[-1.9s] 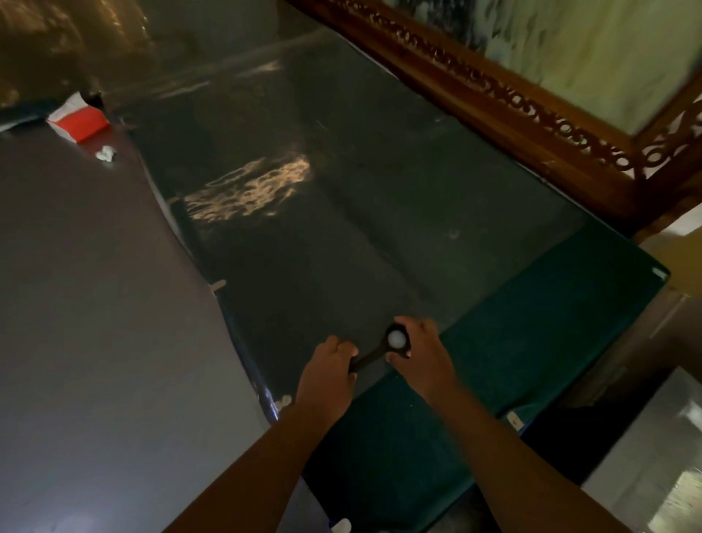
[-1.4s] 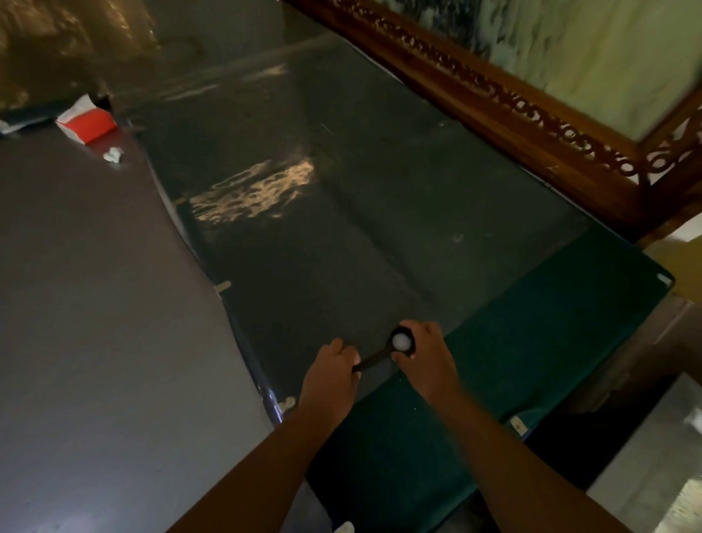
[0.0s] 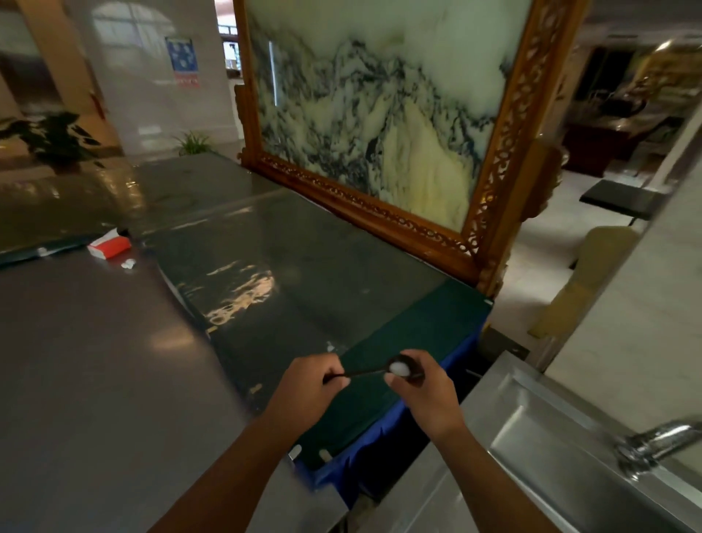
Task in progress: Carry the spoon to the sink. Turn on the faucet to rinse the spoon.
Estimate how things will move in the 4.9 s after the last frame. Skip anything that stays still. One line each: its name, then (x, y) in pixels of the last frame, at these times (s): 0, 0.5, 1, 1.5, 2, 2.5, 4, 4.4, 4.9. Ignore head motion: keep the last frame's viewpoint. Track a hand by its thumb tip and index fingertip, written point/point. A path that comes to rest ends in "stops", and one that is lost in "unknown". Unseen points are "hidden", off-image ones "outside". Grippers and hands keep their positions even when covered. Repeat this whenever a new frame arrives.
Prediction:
dark long-handled measuring spoon: (344, 375) (400, 406) (484, 519) outside outside outside (550, 456) (549, 451) (555, 449)
left hand: (348, 377)/(340, 383) (404, 412)/(389, 413) (490, 528)/(466, 520) outside outside outside (568, 465)/(575, 470) (568, 459)/(575, 462) (573, 457)/(580, 461)
right hand: (384, 378)/(398, 359) (455, 433)/(473, 417) outside outside outside outside (615, 466)/(633, 431) (610, 456)/(636, 425) (595, 465)/(615, 443)

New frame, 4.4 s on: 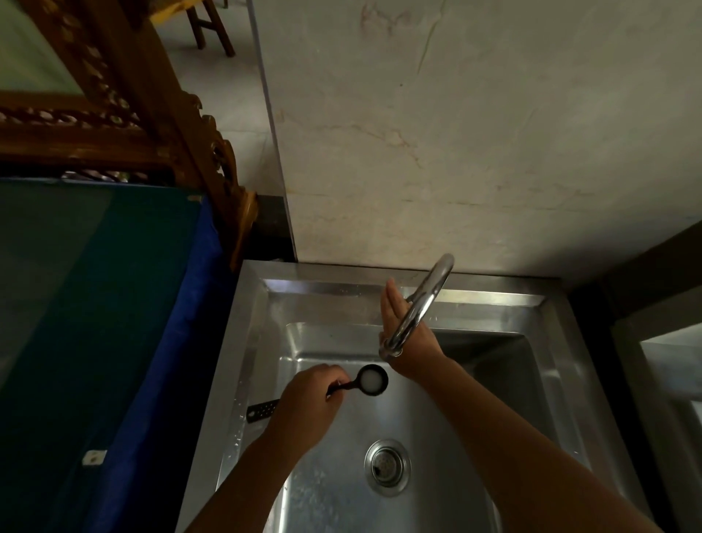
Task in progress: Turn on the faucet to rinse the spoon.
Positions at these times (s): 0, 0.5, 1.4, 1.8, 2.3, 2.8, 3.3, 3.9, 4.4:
dark long-handled measuring spoon: (320, 395) (325, 388) (324, 382) (329, 392) (370, 417) (390, 401) (429, 358) (403, 400) (417, 380)
left hand: (341, 387)/(350, 385) (345, 380)/(353, 379) (351, 374)/(357, 372) (378, 361)/(358, 329) (375, 350)/(384, 333) (374, 364)/(384, 343) (375, 343)/(388, 342) (387, 353)/(395, 346) (379, 342)/(388, 342)
right hand: (379, 336)/(390, 284) (375, 337)/(383, 298) (387, 347)/(365, 354) (381, 343)/(365, 347) (381, 350)/(363, 341) (392, 414)/(392, 436) (423, 355)/(432, 373) (399, 398)/(404, 432) (416, 379)/(423, 409)

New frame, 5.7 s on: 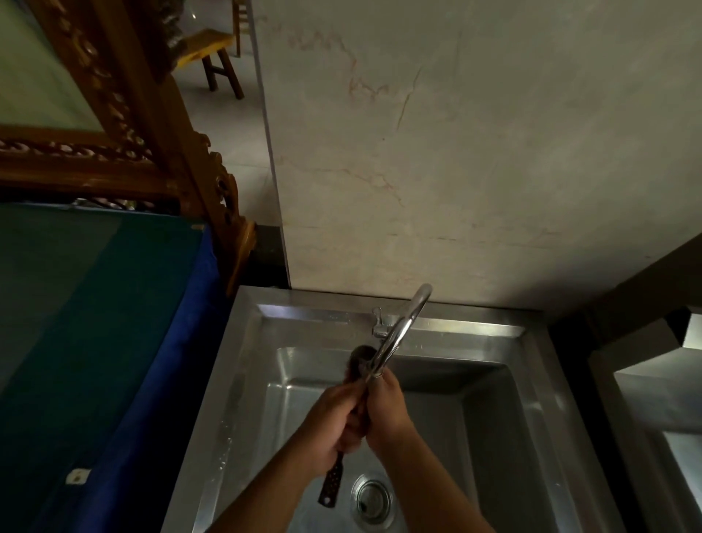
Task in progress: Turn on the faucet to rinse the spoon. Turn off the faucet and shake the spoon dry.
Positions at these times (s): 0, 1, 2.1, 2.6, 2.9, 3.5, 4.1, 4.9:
dark long-handled measuring spoon: (347, 423) (355, 393) (366, 405) (336, 417) (328, 412) (319, 401) (332, 506) outside
chrome faucet lever: (377, 322) (377, 322) (377, 322) (377, 322) (378, 319) (379, 331) (386, 351) (386, 351)
left hand: (368, 380)/(356, 409) (349, 362)/(361, 357) (351, 369)/(364, 368) (352, 377)/(362, 382) (353, 388)/(363, 399) (355, 389)/(357, 406) (396, 488)/outside outside
right hand: (357, 368)/(347, 377) (354, 364)/(354, 372) (352, 376)/(349, 402) (372, 374)/(372, 370) (369, 335)/(375, 304) (380, 343)/(376, 330) (417, 451)/(413, 463) outside

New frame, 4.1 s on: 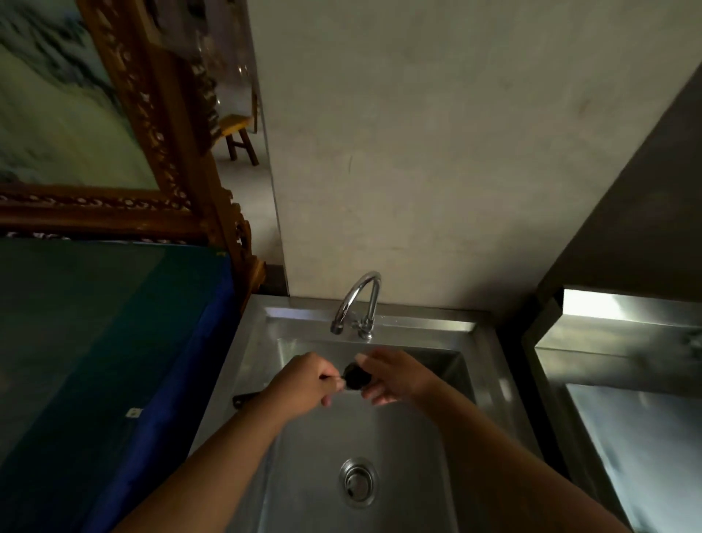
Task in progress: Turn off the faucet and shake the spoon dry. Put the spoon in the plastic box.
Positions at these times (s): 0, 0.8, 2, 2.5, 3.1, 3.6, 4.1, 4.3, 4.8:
dark long-handled measuring spoon: (304, 388) (313, 379) (268, 376) (314, 394) (323, 407) (236, 437) outside outside hidden
left hand: (344, 380)/(338, 400) (363, 374)/(373, 366) (322, 375)/(327, 372) (299, 353)/(301, 338) (268, 384)/(269, 375) (197, 421)/(197, 420) outside unknown
right hand: (357, 357)/(358, 371) (415, 359)/(410, 351) (364, 372)/(365, 358) (340, 358)/(339, 350) (363, 436)/(366, 456) (286, 442)/(277, 467) outside outside unknown

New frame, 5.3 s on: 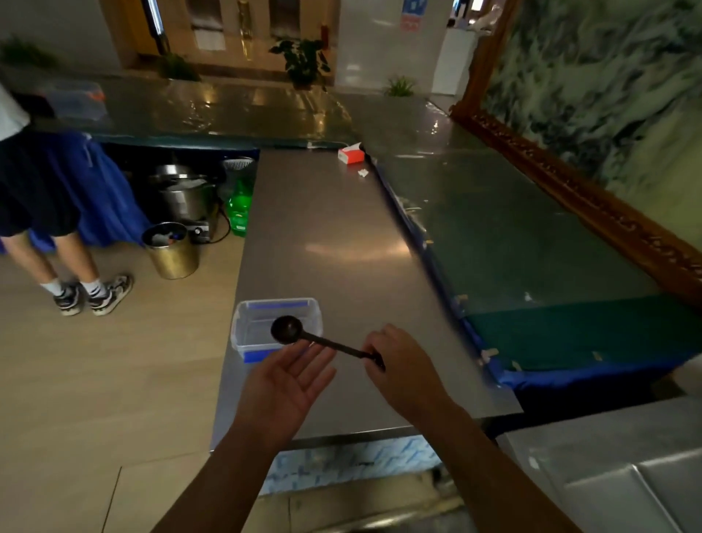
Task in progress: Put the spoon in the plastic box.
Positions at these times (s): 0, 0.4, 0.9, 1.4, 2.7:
dark long-handled measuring spoon: (337, 346) (315, 317) (296, 312) (278, 318) (276, 326)
left hand: (301, 350)/(320, 343) (283, 317)/(299, 315) (269, 307)/(283, 313) (255, 314)/(267, 319) (255, 314)/(266, 315)
right hand: (368, 356)/(367, 355) (341, 324)/(341, 326) (320, 316)/(319, 317) (296, 322)/(298, 320) (291, 330)/(294, 329)

